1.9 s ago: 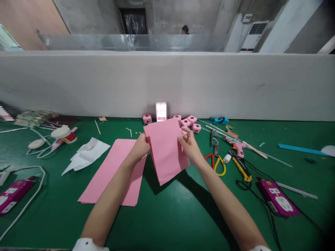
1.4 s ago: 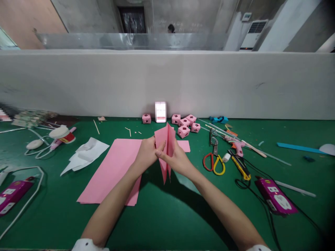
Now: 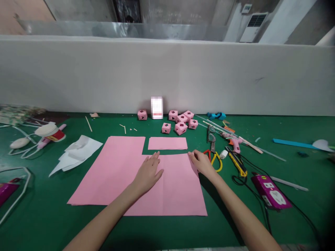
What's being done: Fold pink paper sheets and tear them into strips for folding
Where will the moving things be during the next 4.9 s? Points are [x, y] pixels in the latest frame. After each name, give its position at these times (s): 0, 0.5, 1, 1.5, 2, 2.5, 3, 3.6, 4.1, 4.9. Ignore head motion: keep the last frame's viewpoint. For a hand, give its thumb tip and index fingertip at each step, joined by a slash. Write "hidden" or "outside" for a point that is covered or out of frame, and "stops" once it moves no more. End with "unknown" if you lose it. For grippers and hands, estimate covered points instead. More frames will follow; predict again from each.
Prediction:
pink paper half-sheet: [182, 183] [181, 185] [182, 186] [183, 179] [181, 169] [182, 168] [183, 172] [184, 173] [183, 169] [184, 164]
pink paper half-sheet: [146, 189] [147, 189] [146, 188] [150, 182] [153, 168] [153, 168] [152, 170] [152, 171] [151, 168] [153, 163]
left hand: [162, 170]/[161, 160] [160, 167]/[165, 156] [161, 166]/[165, 156] [160, 168]/[163, 157] [163, 170]/[165, 157] [162, 168]/[164, 156] [161, 168]/[164, 156] [163, 168]/[164, 156] [166, 186]/[168, 171] [161, 178]/[165, 164]
right hand: [190, 152]/[193, 160] [190, 155]/[192, 160] [191, 160]/[193, 165] [190, 159]/[194, 162] [190, 153]/[192, 156] [193, 152]/[194, 147] [193, 156]/[194, 149] [196, 157]/[197, 152] [196, 168]/[198, 159] [197, 164]/[199, 158]

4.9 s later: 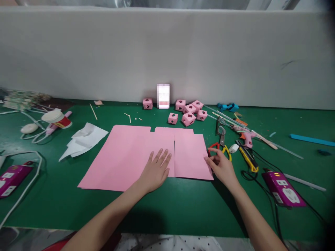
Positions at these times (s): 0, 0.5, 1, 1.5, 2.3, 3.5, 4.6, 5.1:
pink paper half-sheet: [191, 156] [194, 158] [195, 155] [188, 155] [183, 126] [180, 130] [184, 169] [190, 175]
pink paper half-sheet: [160, 154] [161, 155] [161, 156] [160, 166] stops
left hand: [167, 168]/[171, 155] [167, 168]/[172, 155] [177, 181]/[179, 163] [166, 163]/[166, 145] [186, 153]/[175, 123] [188, 140]/[183, 117] [179, 142]/[182, 137] [181, 143]/[184, 141]
right hand: [206, 156]/[207, 150] [208, 158]/[211, 152] [207, 159]/[210, 150] [203, 161]/[208, 144] [185, 134]/[183, 125] [187, 132]/[195, 109] [181, 150]/[185, 119] [182, 144]/[186, 118]

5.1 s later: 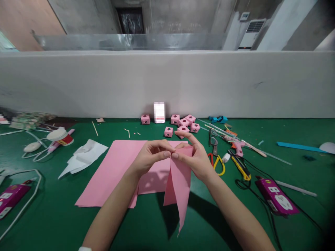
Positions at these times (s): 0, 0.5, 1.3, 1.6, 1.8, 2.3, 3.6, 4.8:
pink paper half-sheet: [180, 181] [180, 182] [179, 184] [180, 184] [179, 184] [181, 177] [177, 169] [179, 168]
left hand: [171, 153]/[174, 151] [172, 155]/[172, 151] [173, 153]/[173, 149] [172, 154]/[172, 152] [172, 153]/[172, 149] [171, 148]/[169, 151] [161, 139]/[160, 143] [161, 135]/[159, 143]
right hand: [172, 155]/[176, 133] [173, 156]/[177, 133] [171, 154]/[175, 135] [171, 154]/[175, 134] [171, 154]/[175, 134] [173, 151]/[178, 133] [177, 145]/[177, 148] [171, 151]/[173, 155]

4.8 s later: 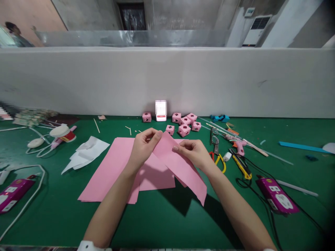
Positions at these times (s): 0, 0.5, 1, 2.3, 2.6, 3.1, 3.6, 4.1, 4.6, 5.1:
pink paper half-sheet: [181, 165] [178, 156] [178, 154] [176, 150] [176, 150] [177, 149] [178, 146] [175, 142] stops
left hand: [163, 133]/[161, 140] [171, 141]/[167, 150] [171, 141]/[167, 151] [172, 146]/[166, 154] [173, 146]/[166, 153] [173, 148]/[170, 151] [176, 149]/[168, 157] [171, 144]/[166, 153] [174, 150]/[169, 154] [172, 149]/[165, 154]
right hand: [172, 148]/[175, 153] [177, 147]/[178, 150] [176, 147]/[181, 151] [178, 149]/[175, 147] [177, 149]/[176, 147] [178, 149]/[176, 147] [179, 145]/[177, 143] [177, 150]/[175, 144] stops

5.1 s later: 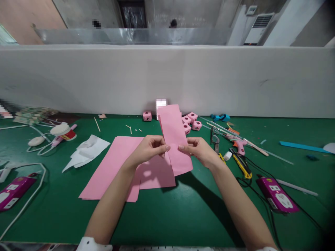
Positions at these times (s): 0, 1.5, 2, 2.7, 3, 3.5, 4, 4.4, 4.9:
pink paper half-sheet: [176, 140] [181, 160] [177, 173] [167, 164] [170, 169] [167, 167] [160, 165] stops
left hand: [172, 148]/[165, 153] [177, 143]/[175, 135] [163, 136]/[163, 141] [163, 139]/[162, 133] [174, 156]/[167, 165] [176, 160]/[173, 162] [169, 143]/[165, 143] [172, 147]/[167, 146] [173, 147]/[169, 146]
right hand: [178, 149]/[175, 144] [180, 145]/[178, 148] [169, 154]/[170, 157] [171, 159]/[174, 162] [172, 160]/[175, 163] [173, 155]/[175, 156] [177, 153]/[176, 144] stops

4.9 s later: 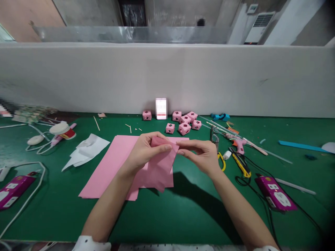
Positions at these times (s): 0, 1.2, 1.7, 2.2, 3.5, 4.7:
pink paper half-sheet: [162, 162] [166, 160] [162, 165] [166, 165] [170, 154] [172, 151]
left hand: [173, 146]/[169, 145] [164, 133]/[163, 141] [173, 141]/[175, 146] [176, 146]/[176, 151] [174, 147]/[173, 151] [170, 145]/[171, 149]
right hand: [178, 152]/[176, 144] [184, 141]/[183, 142] [178, 144]/[178, 144] [178, 146]/[178, 148] [180, 149]/[177, 150] [186, 144]/[185, 146]

